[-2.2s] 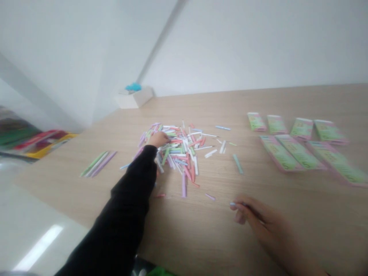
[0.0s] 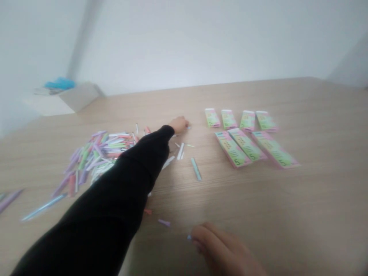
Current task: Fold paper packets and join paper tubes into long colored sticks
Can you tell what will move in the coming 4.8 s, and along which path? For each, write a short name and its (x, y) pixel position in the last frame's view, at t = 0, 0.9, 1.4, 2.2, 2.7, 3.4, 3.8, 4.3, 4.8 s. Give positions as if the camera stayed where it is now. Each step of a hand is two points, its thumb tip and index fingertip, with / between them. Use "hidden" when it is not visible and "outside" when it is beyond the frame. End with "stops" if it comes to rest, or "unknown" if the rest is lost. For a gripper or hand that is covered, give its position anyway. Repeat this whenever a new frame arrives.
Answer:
light blue pen barrel: hidden (131, 241) outside (118, 266) (117, 274) (103, 268) (105, 252) (96, 252) (97, 254)
small blue pen plunger piece: (190, 238) (193, 245) (171, 255) (148, 264) hidden hidden hidden (132, 258) hidden
left hand: (191, 128)/(191, 123) (122, 267)/(122, 265) outside outside outside outside (98, 253)/(108, 246) (86, 247)/(97, 246) (98, 250)/(101, 245)
right hand: (203, 241)/(189, 247) (198, 247)/(194, 244) (176, 252)/(169, 257) (147, 263)/(133, 271) (128, 270)/(109, 263) (122, 268)/(119, 258) (128, 265)/(128, 255) (129, 266)/(127, 253) (199, 213)/(197, 208)

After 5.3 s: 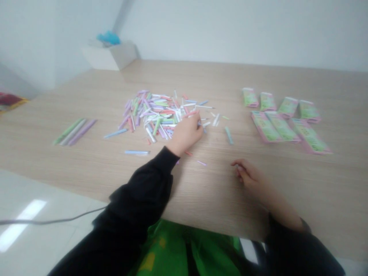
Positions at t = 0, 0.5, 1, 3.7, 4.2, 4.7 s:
light blue pen barrel: (196, 141) (203, 136) (201, 140) stops
left hand: (198, 125)/(201, 125) (197, 136)/(199, 137) (205, 158)/(197, 170) (152, 104)/(154, 99) (153, 106)/(156, 99) (147, 96)/(151, 93)
right hand: (237, 166)/(230, 167) (237, 171)/(226, 170) (218, 167)/(207, 161) unknown

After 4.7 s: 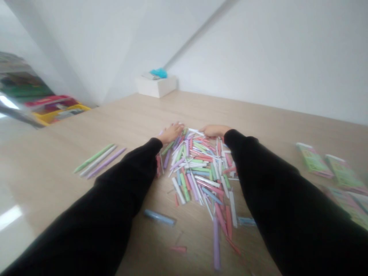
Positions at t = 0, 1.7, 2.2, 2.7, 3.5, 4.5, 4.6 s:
left hand: (181, 131)/(185, 126) (176, 140)/(174, 134) (179, 141)/(177, 135) unknown
right hand: (199, 139)/(201, 138) (194, 149)/(188, 148) (248, 155)/(231, 156) outside unknown

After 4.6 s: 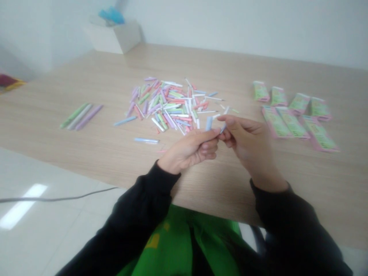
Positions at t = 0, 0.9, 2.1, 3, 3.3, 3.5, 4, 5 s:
light blue pen barrel: (208, 128) (205, 137) (206, 145) (206, 139) (210, 148) (211, 150) (212, 141) (191, 136)
small blue pen plunger piece: (223, 128) (239, 122) hidden hidden hidden hidden hidden hidden
left hand: (219, 129)/(221, 140) (212, 119)/(227, 132) (216, 143)/(208, 157) (214, 144)/(212, 150) (214, 151)/(219, 155) (214, 153)/(223, 154) (207, 151)/(211, 139) (189, 131)/(190, 130)
right hand: (224, 117)/(218, 123) (243, 107)/(239, 123) (214, 142)/(203, 127) (217, 144)/(218, 128) (213, 153)/(212, 139) (212, 154)/(207, 147) (215, 143)/(216, 139) (205, 147)/(201, 145)

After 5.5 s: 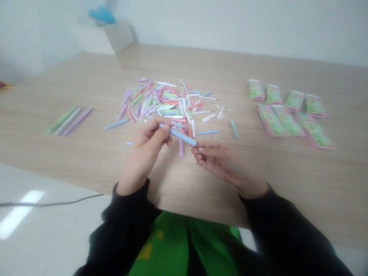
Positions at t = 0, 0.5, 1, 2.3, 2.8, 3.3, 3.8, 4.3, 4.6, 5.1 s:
light blue pen barrel: (178, 134) (177, 131) (195, 143) (194, 145) (195, 156) (193, 161) (187, 156) (186, 155) (172, 151) (180, 159)
left hand: (171, 126)/(172, 128) (171, 121)/(172, 127) (196, 144)/(198, 143) (202, 149)/(209, 149) (198, 162)/(202, 161) (197, 167)/(199, 165) (194, 161)/(195, 160) (192, 155)/(193, 154) (179, 150)/(179, 151) (200, 159)/(200, 159)
right hand: (196, 151)/(194, 148) (199, 153)/(197, 146) (200, 144)/(196, 147) (200, 149)/(198, 147) (220, 150)/(215, 145) (221, 155)/(213, 150) (206, 166)/(201, 165) (192, 170)/(189, 167) (191, 169)/(188, 173) (196, 157)/(203, 158)

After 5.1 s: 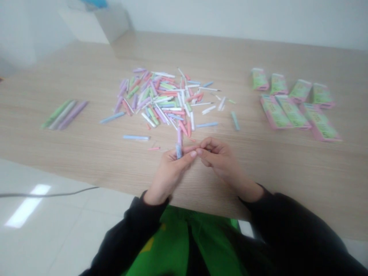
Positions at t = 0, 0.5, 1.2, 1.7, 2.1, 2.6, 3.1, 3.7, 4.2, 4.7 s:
light blue pen barrel: (179, 152) (183, 153) (187, 157) (187, 158) (187, 159) (187, 158) (187, 158) (185, 157) (185, 156) (190, 155)
small blue pen plunger piece: hidden (215, 144) (206, 150) (205, 151) (205, 153) (205, 154) (201, 158) (200, 157) (202, 159) hidden
left hand: (199, 152)/(200, 152) (196, 156)/(196, 161) (201, 161)/(201, 169) (201, 162)/(201, 171) (201, 162)/(200, 172) (201, 163)/(199, 172) (200, 161)/(198, 170) (200, 160)/(197, 167) (202, 160)/(196, 165) (203, 158)/(197, 164)
right hand: (195, 149)/(202, 151) (211, 150)/(205, 135) (204, 149)/(197, 138) (202, 150)/(196, 141) (203, 151)/(196, 144) (203, 153)/(195, 147) (202, 158)/(185, 151) (201, 157)/(200, 159) (197, 163)/(196, 167) (197, 163)/(191, 165)

